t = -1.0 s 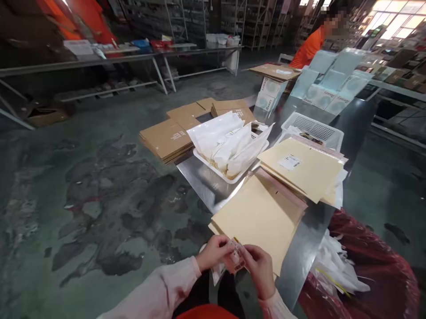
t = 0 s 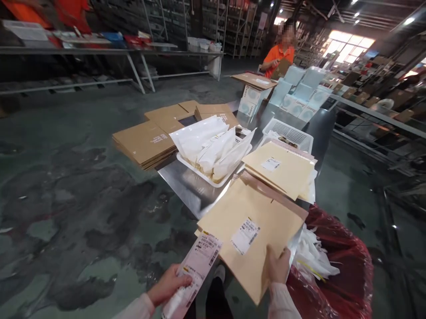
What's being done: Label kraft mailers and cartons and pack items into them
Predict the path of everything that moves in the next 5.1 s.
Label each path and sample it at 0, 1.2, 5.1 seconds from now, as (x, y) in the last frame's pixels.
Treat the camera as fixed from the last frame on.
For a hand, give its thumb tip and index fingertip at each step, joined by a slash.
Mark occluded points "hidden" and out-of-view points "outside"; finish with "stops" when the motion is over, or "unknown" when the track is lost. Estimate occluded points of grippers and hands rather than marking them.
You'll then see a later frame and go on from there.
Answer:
kraft padded mailer: (253, 231) (281, 166) hidden
strip of shipping labels: (193, 273) (220, 265) hidden
left hand: (193, 279)/(197, 277) (228, 240)/(217, 247) unknown
right hand: (269, 249)/(273, 246) (227, 244)/(229, 243) (302, 156)/(314, 153)

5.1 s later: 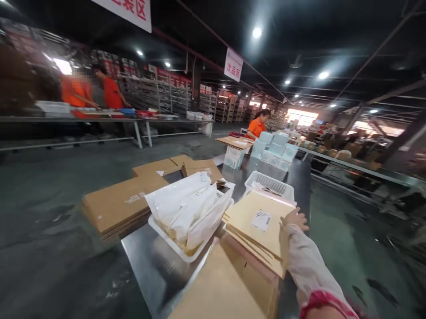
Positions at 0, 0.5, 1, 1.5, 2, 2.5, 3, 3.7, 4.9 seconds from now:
kraft padded mailer: (262, 223) (276, 220) (264, 223) stops
right hand: (276, 211)/(287, 207) (259, 233)/(252, 227) (232, 241)/(229, 220) outside outside outside outside outside outside

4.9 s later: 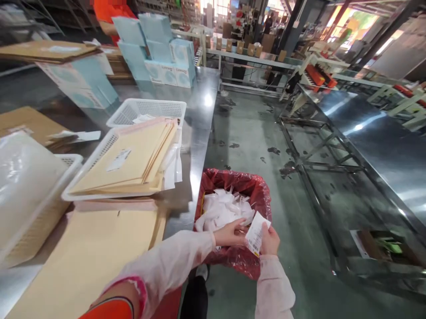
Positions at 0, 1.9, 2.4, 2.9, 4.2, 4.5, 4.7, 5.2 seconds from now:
kraft padded mailer: (90, 259) (87, 297) (127, 156) (130, 149) stops
strip of shipping labels: (256, 233) hidden hidden hidden hidden outside outside outside
right hand: (264, 221)/(257, 223) (102, 270)/(131, 258) (121, 134)/(132, 120) outside/(18, 263) unknown

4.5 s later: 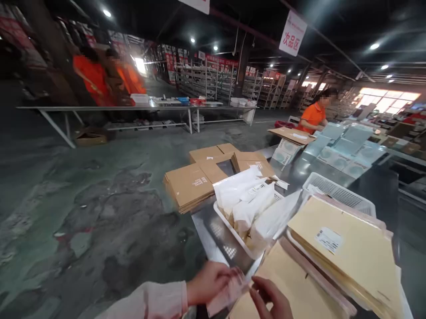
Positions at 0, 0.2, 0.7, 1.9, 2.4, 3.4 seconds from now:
strip of shipping labels: (226, 293) (208, 241) (189, 199) hidden (302, 219) (212, 232)
strip of shipping labels: hidden hidden hidden outside (315, 292) (211, 278)
left hand: (229, 277)/(232, 285) (210, 236)/(212, 235) (192, 194)/(195, 196) (293, 203)/(290, 205) (324, 235)/(306, 235) (229, 223)/(231, 230)

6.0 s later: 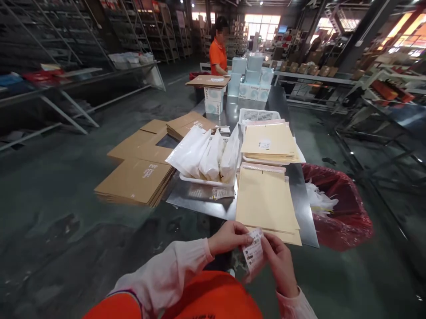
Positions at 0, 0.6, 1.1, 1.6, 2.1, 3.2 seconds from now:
strip of shipping labels: (252, 253) (251, 267) (248, 228) (260, 226) (248, 260) hidden
left hand: (258, 244)/(253, 245) (243, 241)/(243, 243) (248, 228)/(255, 220) (257, 226)/(256, 226) (242, 261)/(246, 259) (269, 239)/(270, 239)
right hand: (260, 236)/(258, 233) (247, 238)/(246, 247) (257, 225)/(257, 228) (268, 202)/(270, 206) (271, 201)/(287, 196) (272, 202)/(285, 197)

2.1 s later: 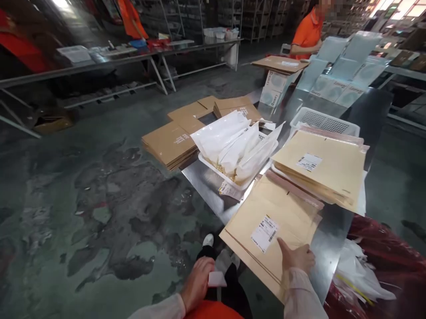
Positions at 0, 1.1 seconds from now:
left hand: (211, 273)/(216, 274) (252, 276)/(254, 275)

